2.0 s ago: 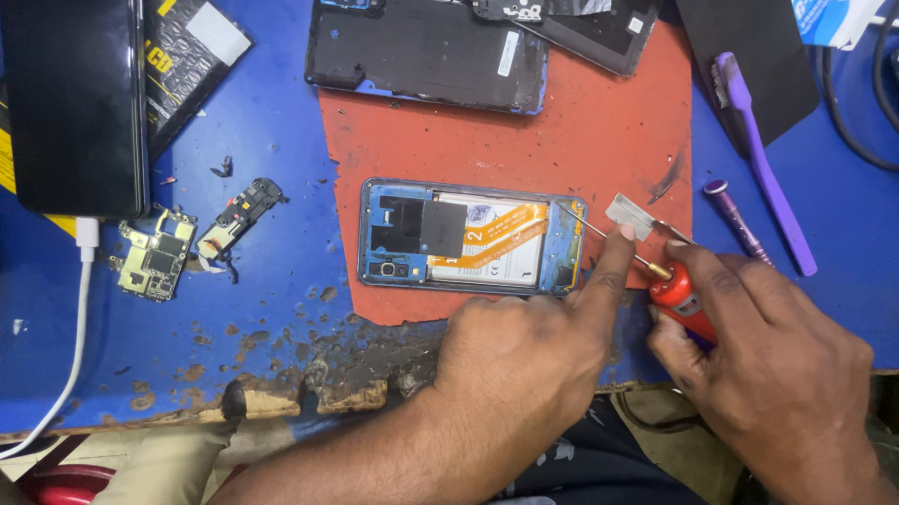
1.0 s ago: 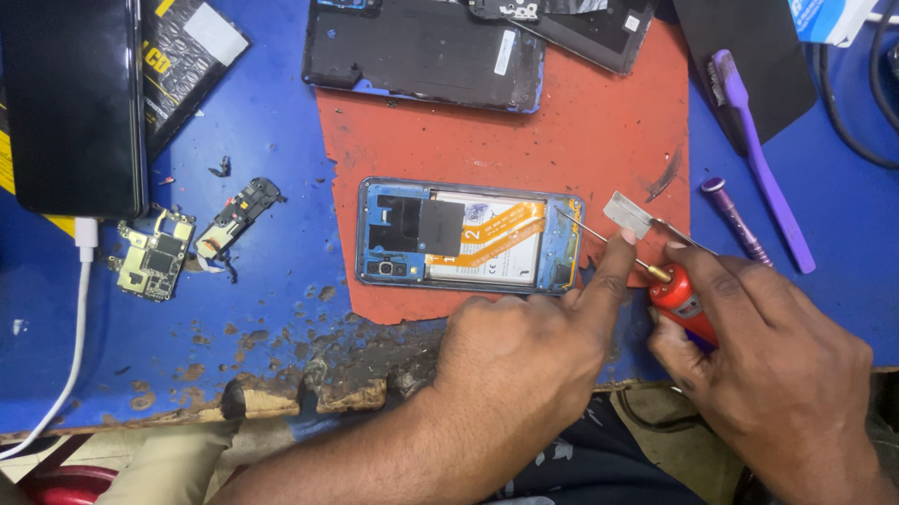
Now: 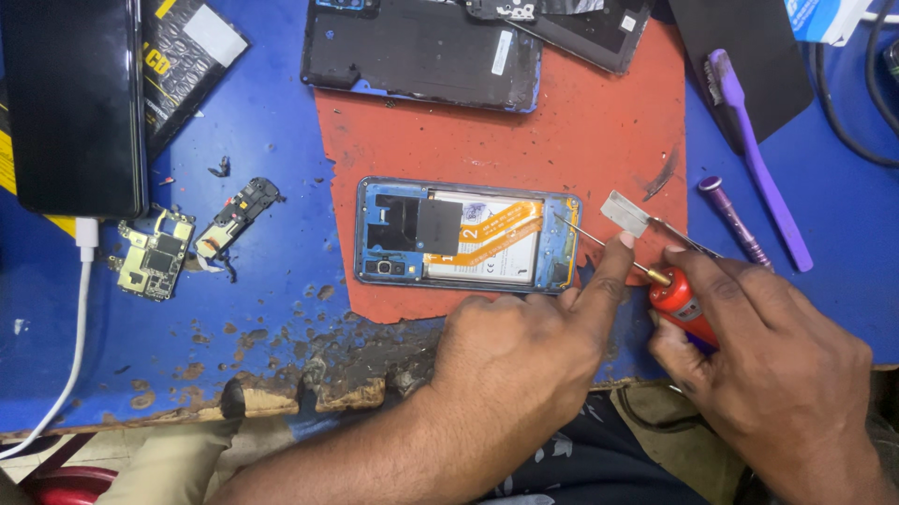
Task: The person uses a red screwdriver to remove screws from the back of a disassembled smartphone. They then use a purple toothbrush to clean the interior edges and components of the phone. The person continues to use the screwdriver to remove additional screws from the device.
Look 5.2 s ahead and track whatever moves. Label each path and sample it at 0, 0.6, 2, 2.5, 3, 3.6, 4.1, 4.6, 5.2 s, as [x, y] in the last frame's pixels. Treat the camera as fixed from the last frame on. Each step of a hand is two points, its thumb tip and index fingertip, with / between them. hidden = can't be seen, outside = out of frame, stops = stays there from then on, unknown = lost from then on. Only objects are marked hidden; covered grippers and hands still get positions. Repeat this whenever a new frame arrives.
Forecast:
red electric screwdriver tool: [680, 302] [681, 306] [761, 319] [728, 258] [677, 248] [566, 221] [897, 258] outside outside
purple toothbrush: [757, 161] [757, 161] [757, 161] [757, 161] [757, 161] [757, 161] [757, 161] [783, 137] [721, 243]
opened blue smartphone with exposed battery: [468, 236] [468, 236] [498, 245] [471, 233] [471, 233] [465, 237] [493, 236] [504, 251] [509, 242]
left hand: [575, 341]/[609, 237] [574, 340]/[613, 239] [291, 419]/[281, 416] [390, 276]/[361, 199] [410, 285]/[374, 187] [346, 287]/[346, 200] [529, 306]/[495, 179] [458, 307]/[446, 164] [454, 333]/[393, 237]
right hand: [656, 330]/[682, 251] [660, 327]/[685, 257] [727, 334]/[741, 255] [722, 292]/[723, 207] [679, 273]/[676, 192] [564, 268]/[562, 181] [860, 276]/outside [807, 200]/[839, 179] [680, 317]/[679, 297]

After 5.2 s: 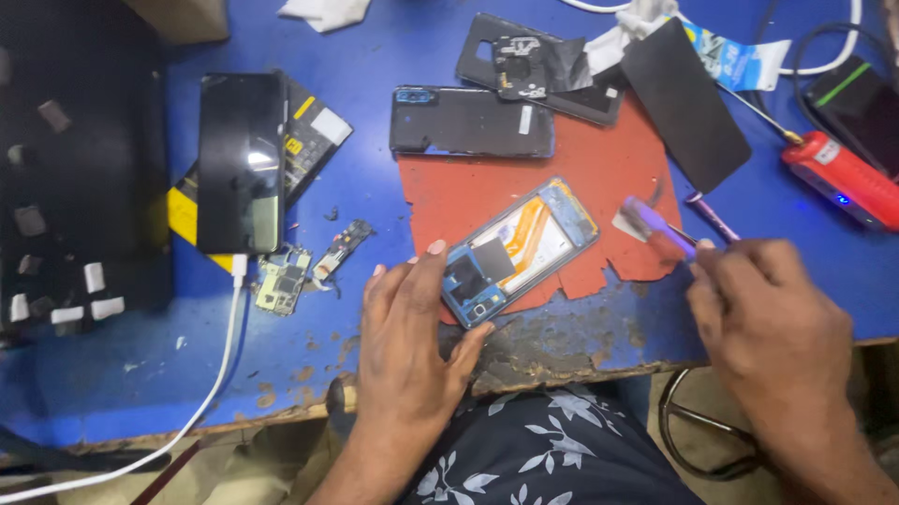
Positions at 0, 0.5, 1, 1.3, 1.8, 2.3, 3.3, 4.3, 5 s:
purple toothbrush: [683, 244] [657, 211] [615, 197] [563, 219] [629, 265] [596, 300] [475, 308] [762, 179] [804, 210]
small purple precision screwdriver: [714, 219] [714, 219] [714, 219] [714, 219] [714, 219] [714, 219] [714, 219] [714, 219] [658, 248]
opened blue smartphone with exposed battery: [517, 254] [511, 254] [504, 252] [500, 254] [504, 256] [507, 250] [504, 254] [485, 265] [528, 246]
left hand: [482, 332]/[433, 248] [480, 333]/[427, 248] [479, 333]/[403, 241] [477, 330]/[399, 239] [477, 332]/[410, 241] [469, 334]/[415, 243] [458, 338]/[389, 239] [450, 337]/[403, 238] [545, 301]/[557, 207]
right hand: [658, 296]/[653, 280] [653, 247]/[656, 237] [611, 234]/[623, 226] [580, 254]/[574, 239] [650, 311]/[659, 288] [620, 336]/[618, 324] [512, 322]/[505, 296] [768, 209]/[783, 191] [763, 186]/[781, 169]

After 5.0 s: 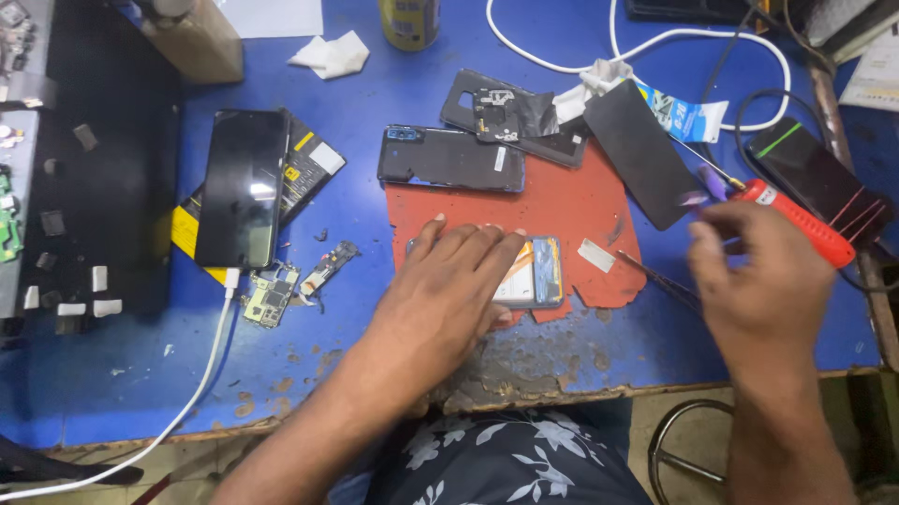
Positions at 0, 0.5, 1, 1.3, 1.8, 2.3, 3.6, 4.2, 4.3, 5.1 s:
small purple precision screwdriver: [598, 283] [565, 296] [552, 297] [556, 298] [549, 293] [549, 295] [512, 281] [519, 300] [517, 296] [509, 298]
opened blue smartphone with exposed battery: [494, 272] [432, 281] [425, 285] [422, 287] [421, 287] [424, 285] [434, 285] stops
left hand: [507, 321]/[515, 235] [410, 301]/[425, 258] [326, 362]/[349, 323] [353, 329]/[347, 334] [361, 312]/[356, 300] [384, 316]/[379, 302] [499, 310]/[491, 280] [495, 304]/[484, 288] [488, 301]/[485, 284] [477, 298]/[495, 284]
right hand: [700, 224]/[712, 209] [547, 306]/[562, 266] [536, 307]/[546, 267] [537, 307]/[549, 264] [535, 296]/[553, 256] [535, 299]/[551, 261] [541, 314]/[502, 301] [547, 293]/[514, 281] stops

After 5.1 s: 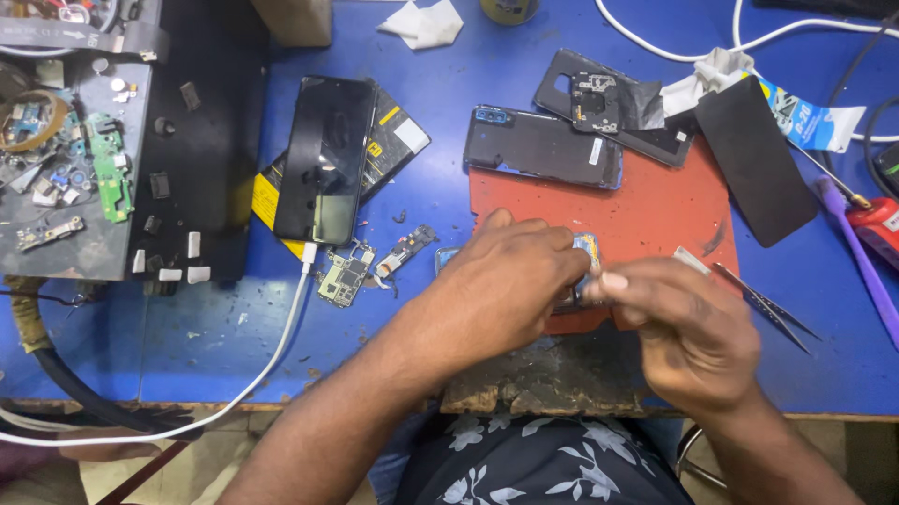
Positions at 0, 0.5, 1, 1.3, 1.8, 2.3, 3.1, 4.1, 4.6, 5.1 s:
small purple precision screwdriver: [590, 300] [601, 302] [639, 303] [671, 295] [658, 301] [615, 310] hidden [658, 313] [609, 301] [609, 304]
left hand: [557, 297]/[577, 284] [550, 293]/[567, 282] [552, 289]/[560, 283] [587, 314]/[584, 294] [595, 313]/[582, 296] [598, 312]/[585, 297] [590, 319]/[589, 297] [569, 289]/[580, 271] [569, 285]/[572, 273] [578, 297]/[575, 289]
right hand: [628, 302]/[610, 279] [629, 301]/[616, 277] [636, 295]/[650, 266] [667, 293]/[699, 259] [648, 302]/[671, 269] [650, 329]/[630, 325] [671, 311]/[641, 291] [635, 306]/[632, 291] [622, 316]/[629, 285] [649, 303]/[634, 289]

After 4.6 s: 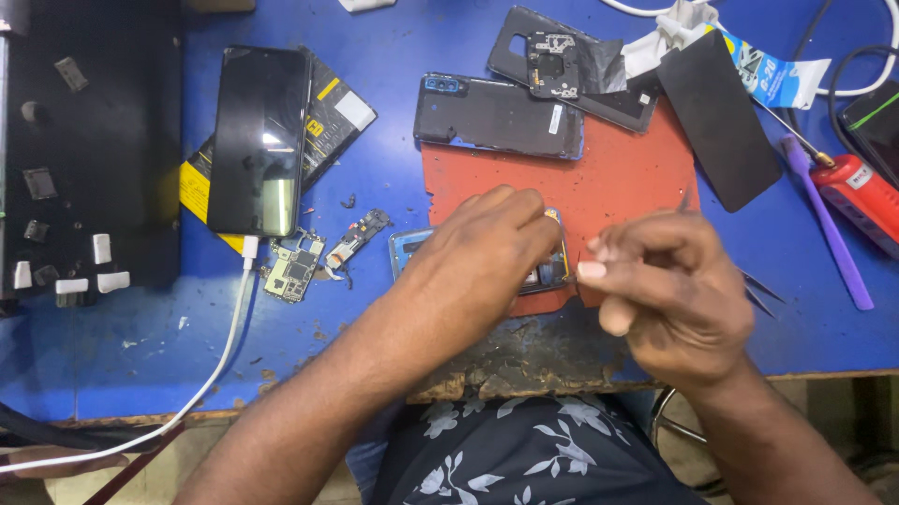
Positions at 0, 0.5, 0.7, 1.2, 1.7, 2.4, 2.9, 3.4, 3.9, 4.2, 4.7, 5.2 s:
small purple precision screwdriver: [577, 279] [577, 282] [581, 282] [616, 284] [695, 272] [753, 249] [773, 243] [625, 258] [612, 255] [576, 261] [569, 255] [576, 259]
left hand: [535, 263]/[539, 250] [545, 276]/[542, 267] [543, 273]/[540, 267] [554, 294]/[544, 269] [573, 286]/[565, 271] [668, 185]/[678, 173] [576, 166]/[592, 152] [518, 308]/[528, 220] [516, 312]/[526, 219] [521, 307]/[529, 216] [562, 280]/[549, 233] [527, 248]/[530, 230]
right hand: [592, 294]/[597, 263] [620, 278]/[603, 267] [622, 273]/[596, 254] [635, 276]/[647, 256] [693, 262]/[739, 241] [748, 245]/[812, 238] [766, 237]/[839, 226] [620, 251]/[646, 219] [600, 254]/[627, 220] [571, 285]/[595, 258] [611, 253]/[583, 235] [606, 247]/[599, 237]

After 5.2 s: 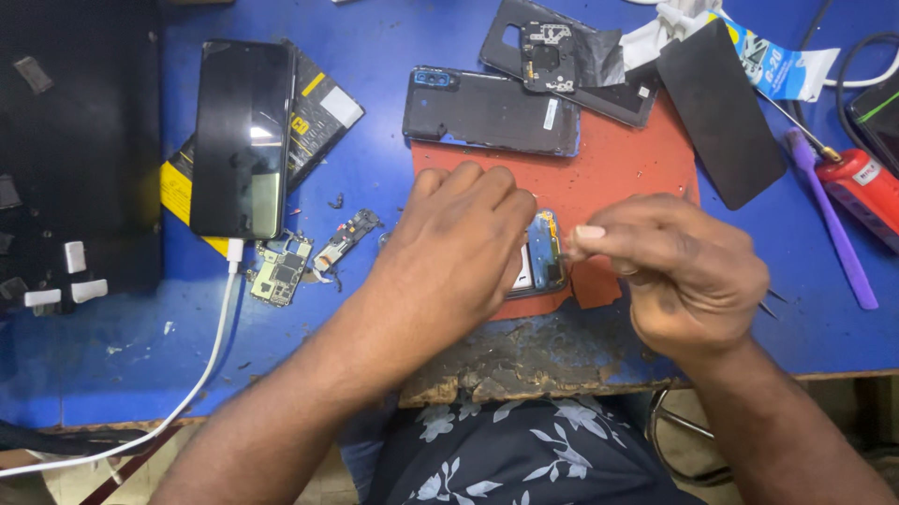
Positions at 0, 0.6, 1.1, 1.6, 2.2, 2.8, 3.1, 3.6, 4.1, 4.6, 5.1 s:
small purple precision screwdriver: [567, 257] [590, 248] [597, 240] [599, 238] [611, 230] [579, 253] [582, 251] [588, 249] [602, 256] [688, 236] [753, 211]
left hand: [517, 244]/[520, 226] [573, 315]/[572, 288] [578, 313]/[576, 285] [570, 311]/[570, 289] [575, 289]/[565, 275] [453, 178]/[452, 185] [550, 340]/[519, 334] [517, 236]/[537, 224] [528, 253]/[532, 233] [564, 270]/[564, 251] [573, 264]/[571, 248]
right hand: [599, 243]/[590, 233] [593, 251]/[598, 219] [601, 249]/[605, 209] [599, 255]/[602, 208] [613, 250]/[616, 196] [617, 247]/[598, 232] [594, 249]/[579, 226] [611, 250]/[600, 212] [619, 246]/[618, 213] [702, 222]/[755, 197] [768, 202]/[824, 189]

